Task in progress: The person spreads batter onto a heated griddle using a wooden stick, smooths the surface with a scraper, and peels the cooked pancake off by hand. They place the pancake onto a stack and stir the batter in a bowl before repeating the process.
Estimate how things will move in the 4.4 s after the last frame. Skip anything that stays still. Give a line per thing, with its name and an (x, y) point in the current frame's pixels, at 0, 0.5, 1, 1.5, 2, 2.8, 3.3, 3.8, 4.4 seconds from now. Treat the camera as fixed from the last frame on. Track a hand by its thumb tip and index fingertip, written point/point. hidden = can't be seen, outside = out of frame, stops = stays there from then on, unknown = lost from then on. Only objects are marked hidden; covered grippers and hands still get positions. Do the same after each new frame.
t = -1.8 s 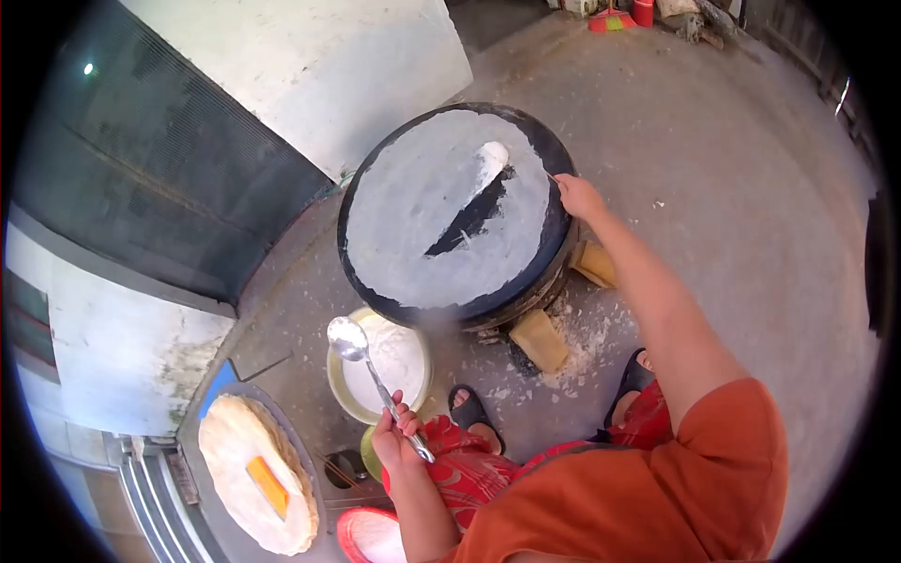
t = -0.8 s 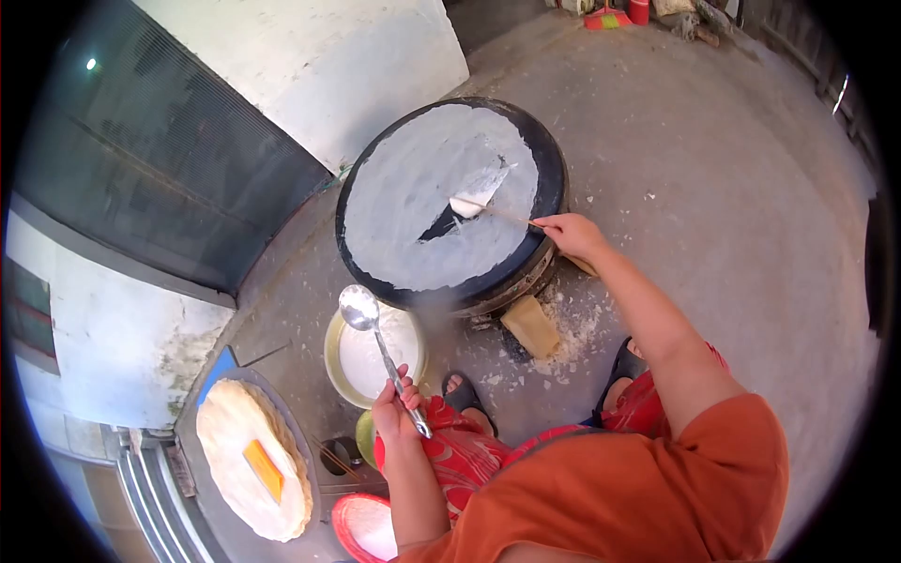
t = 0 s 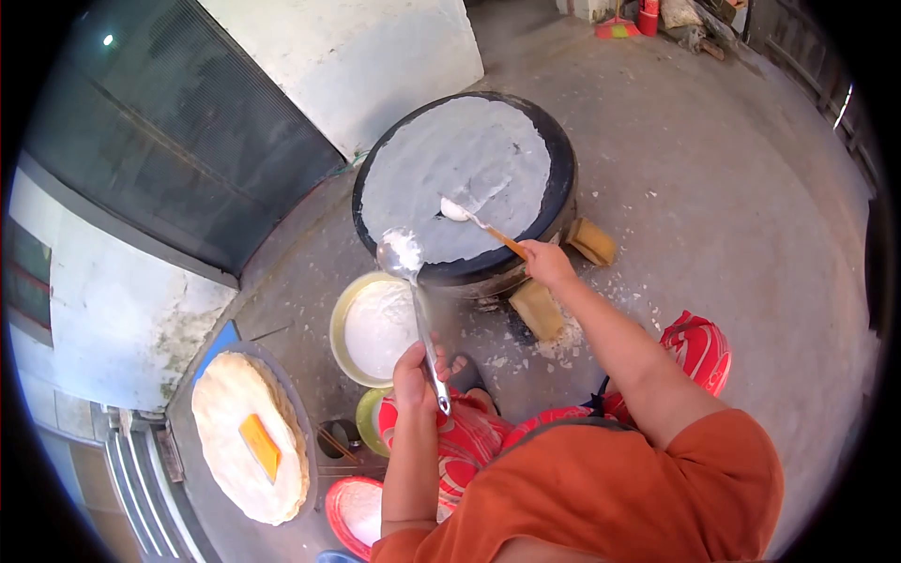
wooden spreading stick: (504, 239) (494, 246) (464, 235) (509, 262) (494, 266) (557, 213) (546, 206) (553, 215) (534, 249)
metal ladle: (418, 307) (423, 274) (410, 259) (351, 342) (366, 346) (389, 352) stops
left hand: (418, 342)/(433, 335) (433, 297)/(441, 298) (406, 290)/(420, 275) (346, 364)/(363, 356) (370, 374)/(375, 374) (417, 270)/(422, 261) stops
right hand: (527, 250)/(522, 244) (515, 260)/(508, 254) (496, 257)/(487, 250) (524, 286)/(522, 277) (517, 294)/(510, 280) (572, 242)/(572, 217) (565, 234)/(559, 217) (577, 253)/(570, 239) (560, 277)/(552, 263)

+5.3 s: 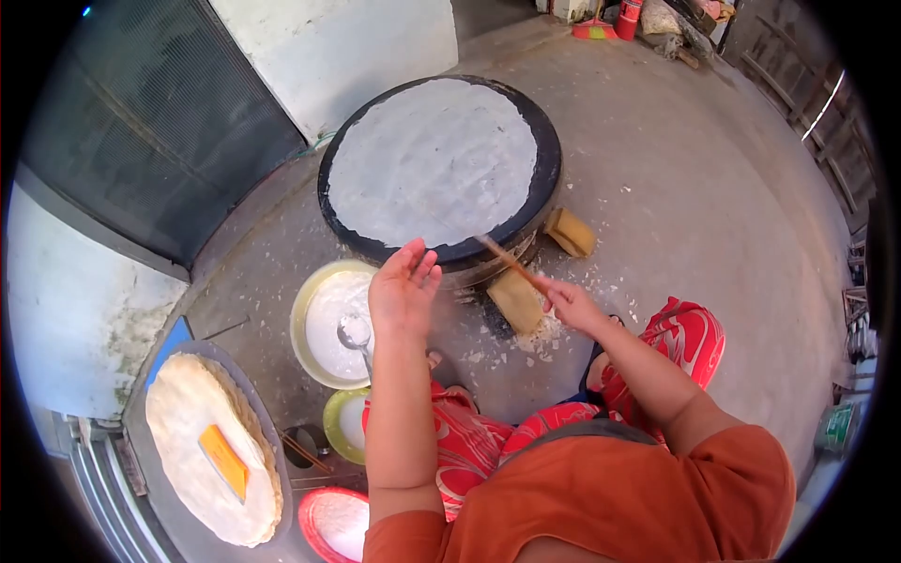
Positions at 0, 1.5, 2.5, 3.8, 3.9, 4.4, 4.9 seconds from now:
wooden spreading stick: (504, 256) (489, 206) (509, 194) (417, 154) (434, 144) (449, 212) (508, 169)
right hand: (551, 293)/(537, 279) (511, 234)/(506, 215) (523, 211)/(518, 200) (445, 166)/(437, 162) (453, 160)/(443, 151) (466, 218)/(452, 216) (521, 183)/(512, 174)

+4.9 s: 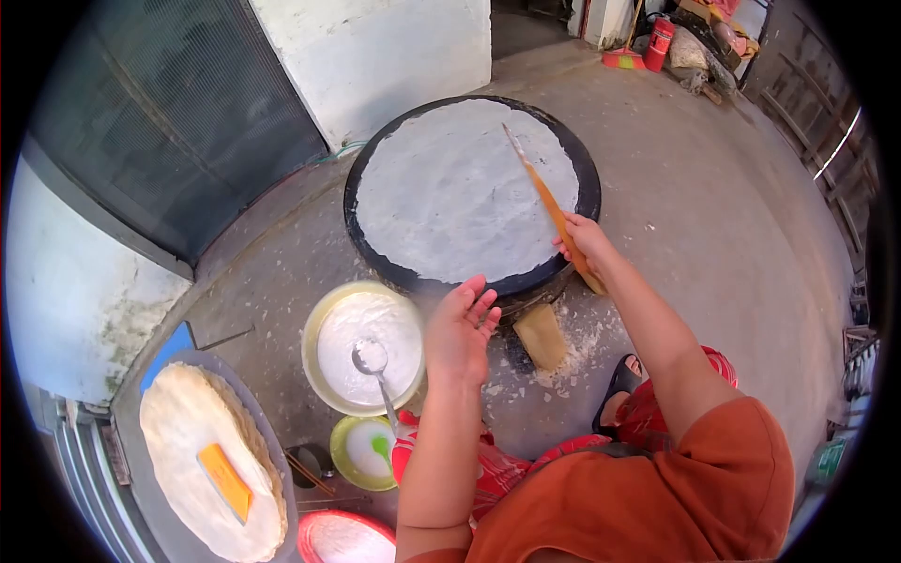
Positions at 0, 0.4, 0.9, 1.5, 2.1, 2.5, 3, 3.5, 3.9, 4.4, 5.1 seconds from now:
wooden spreading stick: (550, 205) (531, 195) (562, 261) (591, 225) (466, 283) (408, 330) (407, 337) stops
orange scraper: (225, 481) (225, 481) (225, 481) (225, 481) (225, 481) (225, 481) (225, 481) (222, 474) (199, 477) (509, 415) (575, 138)
left hand: (468, 292)/(475, 282) (468, 289)/(474, 280) (472, 292)/(481, 283) (467, 299)/(476, 289) (480, 303)/(488, 294) (466, 301)/(475, 290) (319, 346)/(326, 326) (244, 474)/(231, 495) (201, 491)/(203, 498) (485, 443)/(490, 416) (434, 422)/(406, 401)
right hand: (565, 223)/(556, 212) (544, 222)/(540, 222) (580, 291)/(568, 276) (633, 280)/(624, 265) (550, 336)/(536, 315) (437, 372)/(429, 345) (526, 408)/(518, 397) (548, 406)/(542, 397) (539, 402)/(534, 391) (514, 400)/(506, 383) (583, 135)/(594, 121)

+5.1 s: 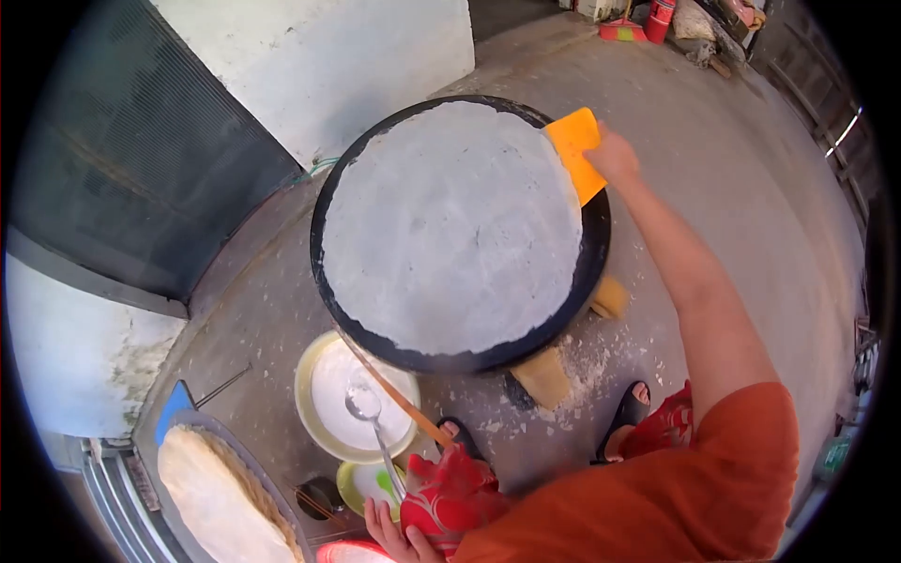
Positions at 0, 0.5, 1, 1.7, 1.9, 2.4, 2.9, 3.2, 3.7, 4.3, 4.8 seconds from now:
orange scraper: (577, 153) (489, 91) (339, 144) (348, 281) (585, 156) (521, 406) (442, 432) (322, 375) (362, 369) (461, 406) (419, 368)
large thin pancake: (450, 228) (450, 228) (450, 228) (450, 228) (450, 228) (433, 228) (432, 240) (432, 240) (432, 240) (440, 232) (444, 219)
left hand: (412, 527)/(384, 505) (395, 469)/(375, 453) (389, 465)/(371, 452) (406, 523)/(385, 502) (411, 541)/(389, 521) (413, 548)/(399, 531) (413, 548)/(390, 534) (410, 548)/(387, 531) (376, 495)/(352, 477) (428, 330)/(425, 327) (417, 300)/(414, 296)
right hand: (587, 149)/(602, 128) (512, 81)/(504, 64) (359, 124)/(335, 116) (407, 268)/(394, 247) (597, 151)/(607, 133) (536, 406)/(550, 379) (499, 416)/(477, 413) (358, 369)/(354, 362) (426, 364)/(412, 338) (507, 401)/(487, 394) (448, 376)/(442, 367)

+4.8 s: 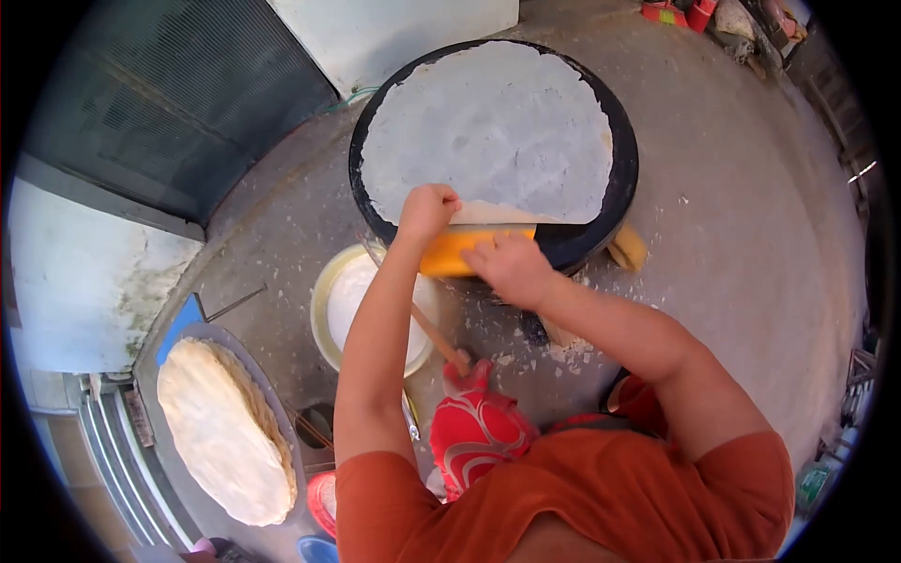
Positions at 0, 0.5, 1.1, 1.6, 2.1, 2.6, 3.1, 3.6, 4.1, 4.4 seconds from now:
orange scraper: (462, 251) (447, 241) (540, 272) (573, 349) (580, 367) (594, 342) (497, 244) (149, 313) (326, 467) (415, 350)
large thin pancake: (487, 138) (489, 127) (489, 133) (499, 137) (498, 147) (474, 165) (242, 254) (140, 344) (217, 457) (229, 432)
left hand: (456, 204)/(453, 202) (466, 167)/(465, 165) (459, 237)/(468, 221) (502, 238)/(507, 228) (511, 263)/(523, 246) (399, 245)/(401, 251) (76, 357)/(74, 333) (75, 434)/(70, 426) (268, 542)/(252, 535) (259, 519)/(254, 511)
right hand: (485, 270)/(480, 261) (460, 257)/(452, 245) (583, 290)/(570, 271) (605, 371)/(596, 349) (612, 382)/(603, 362) (644, 351)/(632, 322) (467, 152)/(478, 43) (42, 314)/(43, 301) (264, 453)/(239, 450) (354, 322)/(330, 298)

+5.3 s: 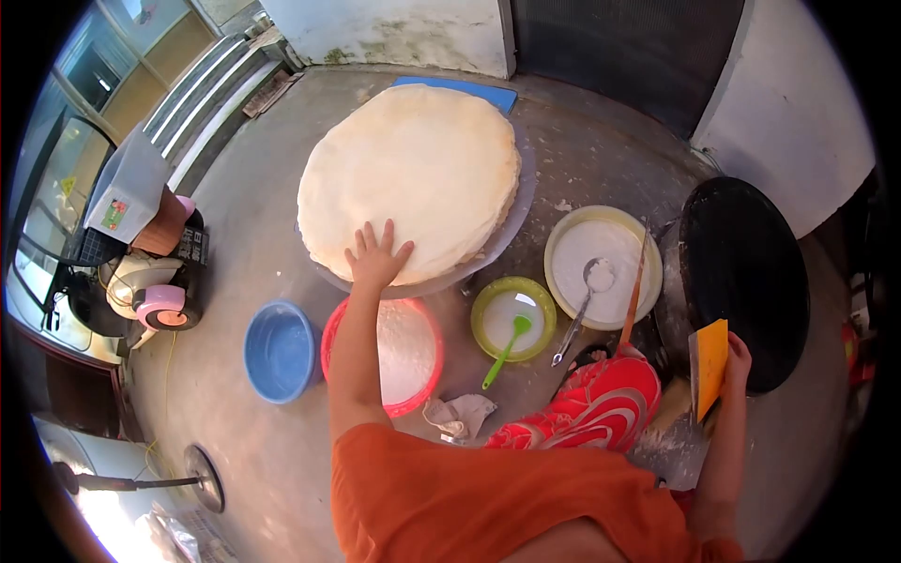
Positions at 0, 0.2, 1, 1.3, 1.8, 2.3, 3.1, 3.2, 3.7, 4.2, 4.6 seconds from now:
wooden spreading stick: (636, 289) (636, 289) (636, 289) (636, 289) (755, 287) (701, 272) (581, 314) (580, 319) (579, 312) (595, 310) (572, 322)
orange scraper: (708, 366) (716, 339) (468, 191) stops
green plastic spatula: (507, 349) (507, 349) (507, 349) (507, 349) (507, 349) (517, 338) (530, 340) (515, 334) (519, 329) (515, 328) (524, 327)
left hand: (412, 244)/(388, 222) (428, 243)/(402, 217) (444, 219)/(448, 217) (500, 269)/(487, 257) (504, 350)/(501, 339) (507, 366)/(500, 346) (517, 371)/(518, 376) (507, 366)/(508, 368) (513, 361)/(514, 366) (505, 359)/(499, 360) (517, 363)/(518, 369)
right hand: (729, 339)/(728, 334) (734, 324)/(721, 325) (650, 319)/(647, 318) (622, 337)/(644, 336) (728, 344)/(745, 327) (704, 316)/(707, 291) (608, 333)/(599, 328) (609, 333)/(600, 325) (608, 340)/(597, 320) (619, 338)/(612, 324) (603, 336)/(594, 332)

